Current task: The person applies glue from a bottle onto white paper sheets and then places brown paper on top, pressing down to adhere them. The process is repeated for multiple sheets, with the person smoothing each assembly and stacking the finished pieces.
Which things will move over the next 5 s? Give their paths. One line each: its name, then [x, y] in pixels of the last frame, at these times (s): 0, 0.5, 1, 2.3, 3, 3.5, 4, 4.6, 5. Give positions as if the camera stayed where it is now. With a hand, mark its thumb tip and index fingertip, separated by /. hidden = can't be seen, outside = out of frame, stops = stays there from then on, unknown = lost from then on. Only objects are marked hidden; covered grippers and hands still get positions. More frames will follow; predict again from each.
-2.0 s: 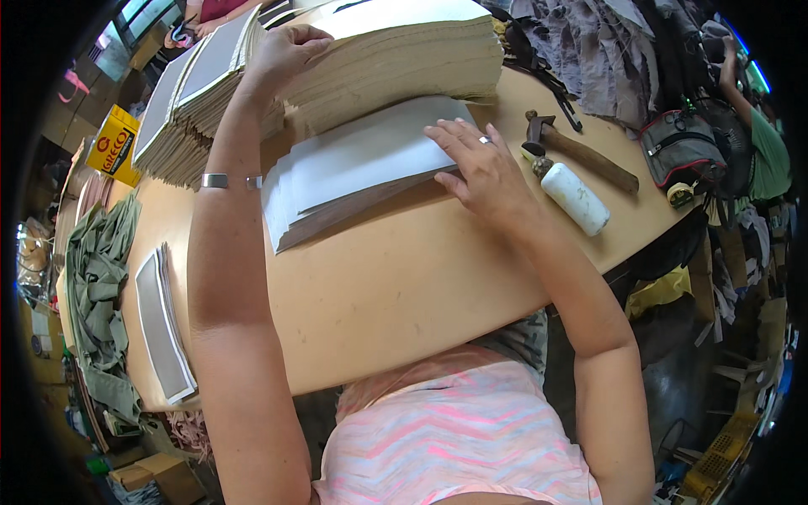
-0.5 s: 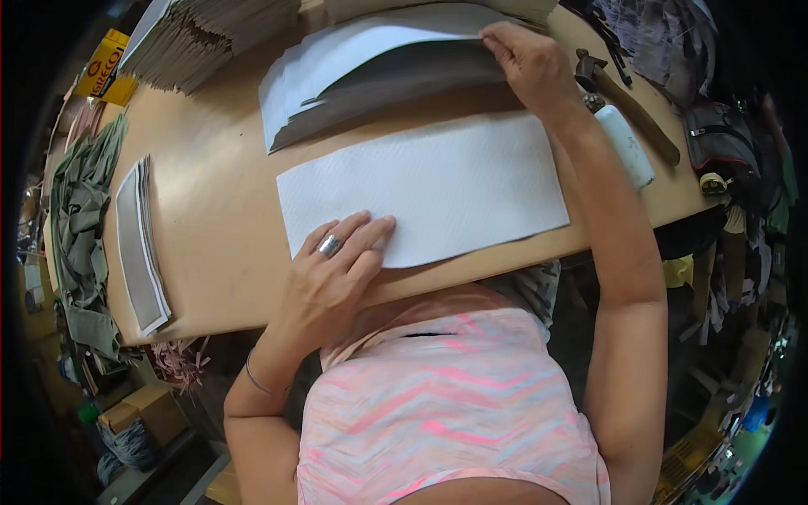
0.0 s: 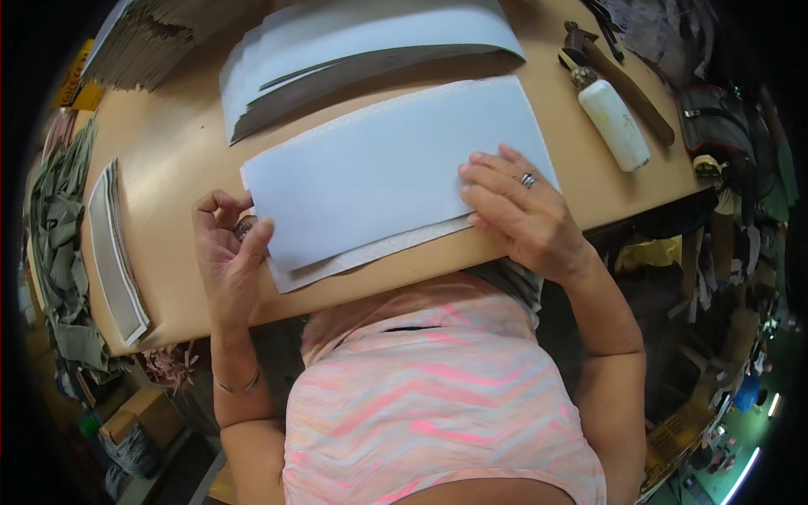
brown paper sheet with white back: [394, 174] [429, 183] stops
white glue bottle: [611, 121] [616, 121] [610, 117] [605, 104] [611, 127] [616, 148] [621, 158] [615, 132] [619, 150]
left hand: [255, 221]/[244, 200] [298, 198]/[294, 154] [463, 165]/[480, 124] [473, 148]/[482, 110] [463, 145]/[484, 108] [468, 143]/[481, 107] [468, 142]/[481, 107] [466, 141]/[483, 107] [458, 139]/[481, 104]
right hand: [483, 208]/[479, 181] [620, 140]/[637, 114] [638, 135]/[640, 96] [626, 123]/[636, 78] [634, 145]/[641, 102] [638, 168]/[648, 122] [641, 178]/[653, 133] [637, 151]/[644, 107] [645, 171]/[649, 126]

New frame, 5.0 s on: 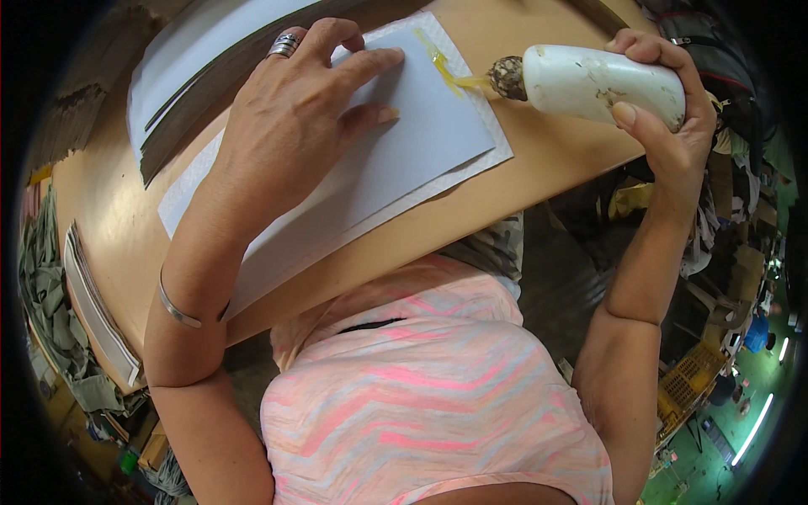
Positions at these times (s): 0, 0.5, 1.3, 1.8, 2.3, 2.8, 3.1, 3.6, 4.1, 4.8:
brown paper sheet with white back: [347, 164] [347, 164] [311, 151] [298, 152] [293, 164] [287, 158] [285, 158] [288, 152] [250, 116] [231, 115]
white glue bottle: [591, 85] [610, 117] [611, 126] [568, 106] [535, 148] [503, 178] [448, 237] [362, 308] [495, 179] [505, 186]
left hand: [371, 107]/[391, 58] [368, 106]/[388, 53] [322, 89]/[338, 49] [312, 82]/[335, 32] [310, 73]/[338, 23] [315, 49]/[345, 6] [319, 42]/[348, 2] [331, 35]/outside unknown
right hand: [631, 111]/[630, 51] [643, 150]/[653, 87] [642, 154]/[649, 109] [578, 133]/[615, 92] [542, 180]/[593, 126] [514, 213]/[566, 158] [463, 267]/[499, 229] [398, 324]/[377, 320] [535, 212]/[539, 137] [518, 225]/[566, 167]

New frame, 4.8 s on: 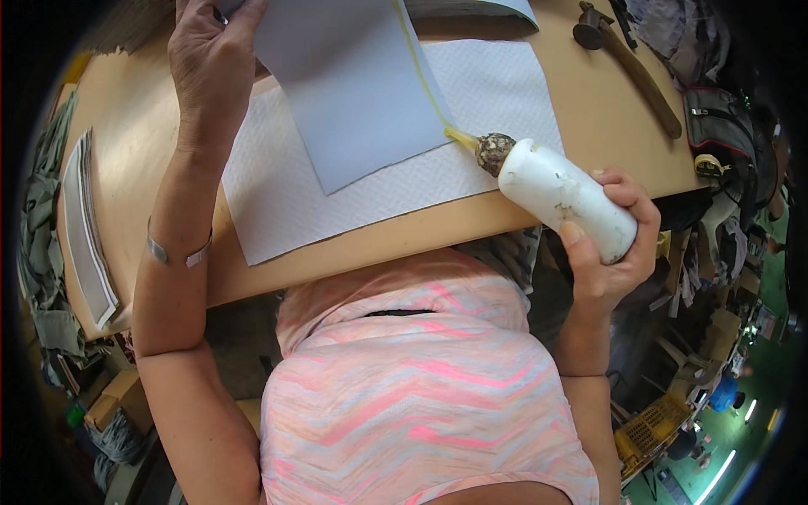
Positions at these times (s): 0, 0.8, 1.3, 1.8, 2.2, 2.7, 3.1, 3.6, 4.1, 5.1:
brown paper sheet with white back: [347, 57] [343, 68] [317, 60] [286, 121] outside [311, 131] [324, 130] [332, 140] [334, 140] [400, 96]
white glue bottle: [561, 193] [441, 246] [568, 185] [594, 160] [643, 168] [609, 152] [580, 129] [585, 142] [592, 147] [626, 171]
left hand: outside outside [218, 20]/outside [199, 127]/[175, 62] [221, 71]/outside [212, 254]/[188, 207] [339, 128]/[333, 86] [373, 101]/[369, 48] [381, 98]/[387, 47] [458, 32]/outside
right hand: [564, 227]/[610, 187] [456, 271]/[486, 250] [606, 211]/[596, 157] [638, 193]/[622, 151] [675, 210]/[662, 170] [642, 182]/[641, 145] [603, 153]/[620, 115] [603, 168]/[623, 123] [611, 171]/[629, 131] [630, 192]/[664, 171]

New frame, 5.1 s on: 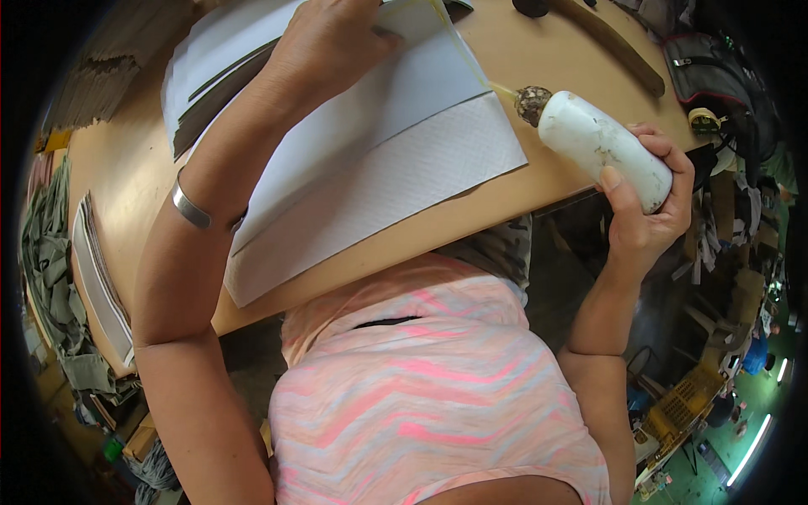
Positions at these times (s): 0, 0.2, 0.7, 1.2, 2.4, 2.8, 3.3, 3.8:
white glue bottle: [600, 144] [586, 147] [564, 163] [563, 161] [354, 246] [287, 276] [480, 203] [557, 178]
left hand: [388, 38]/outside [386, 35]/outside [380, 31]/outside [384, 26]/outside [389, 8]/outside [390, 4]/outside [388, 16]/outside [394, 29]/outside
right hand: [608, 166]/[644, 136] [589, 172]/[632, 139] [564, 188]/[615, 150] [565, 186]/[615, 151] [384, 275]/[360, 242] [316, 297]/[282, 277] [486, 237]/[535, 189] [559, 204]/[611, 176]

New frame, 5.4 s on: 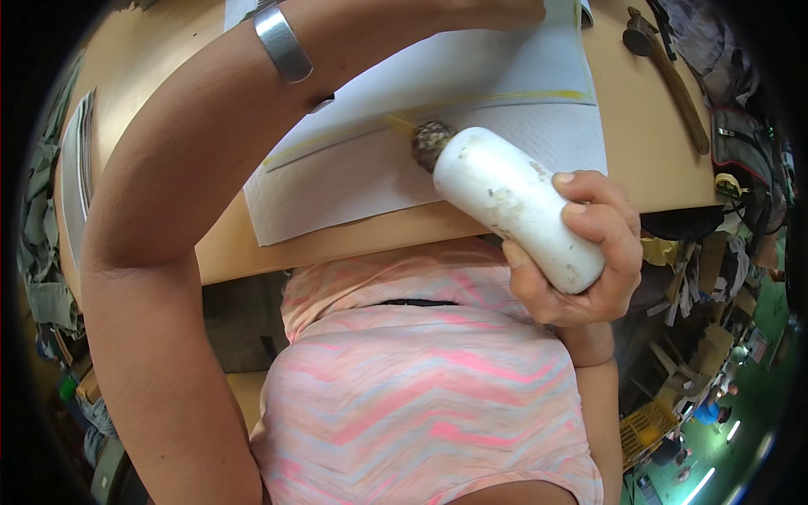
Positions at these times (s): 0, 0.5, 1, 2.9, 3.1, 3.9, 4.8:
brown paper sheet with white back: [423, 72] [435, 71] [447, 64] outside outside [440, 105] [423, 128]
white glue bottle: [513, 205] [633, 171] [659, 125] stops
left hand: outside [515, 4]/outside [535, 20]/[560, 2] [199, 34]/[183, 25] [174, 66]/[166, 45] [267, 118]/[244, 81] [238, 134]/[219, 98]
right hand: [506, 243]/[571, 208] [643, 218]/[668, 179] [647, 137]/[672, 118] unknown

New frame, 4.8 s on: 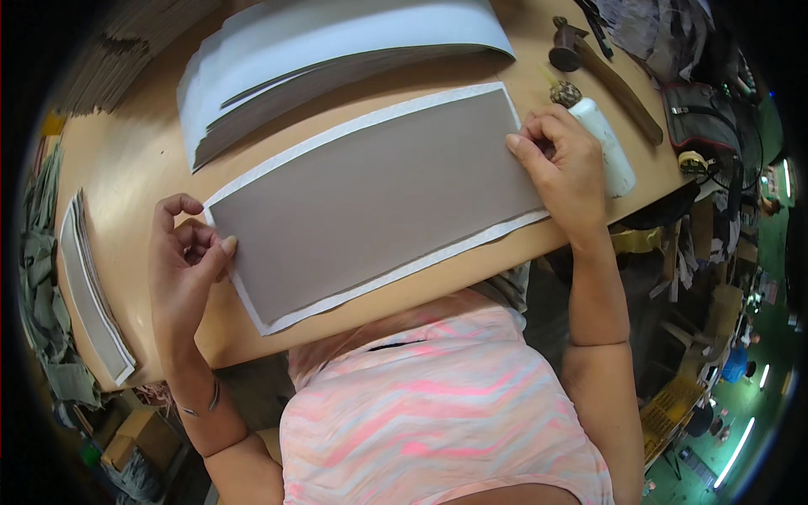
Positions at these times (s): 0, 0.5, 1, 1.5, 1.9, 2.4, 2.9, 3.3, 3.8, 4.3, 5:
left hand: [224, 238]/[199, 208] [221, 243]/[198, 210] [239, 235]/[210, 203] [235, 236]/[209, 205] [226, 240]/[204, 211] [221, 235]/[201, 205] [230, 235]/[199, 211] [264, 238]/[220, 186] [394, 265]/[382, 163] [477, 221]/[473, 128] [412, 253]/[386, 160]
right hand: [514, 140]/[528, 142] [502, 137]/[523, 137] [520, 135]/[542, 138] [519, 137]/[539, 135] [512, 143]/[492, 118] [496, 163]/[492, 119] [507, 167]/[516, 131] [515, 164]/[520, 131] [529, 139]/[529, 97] [527, 135]/[529, 79] [449, 177]/[464, 92]

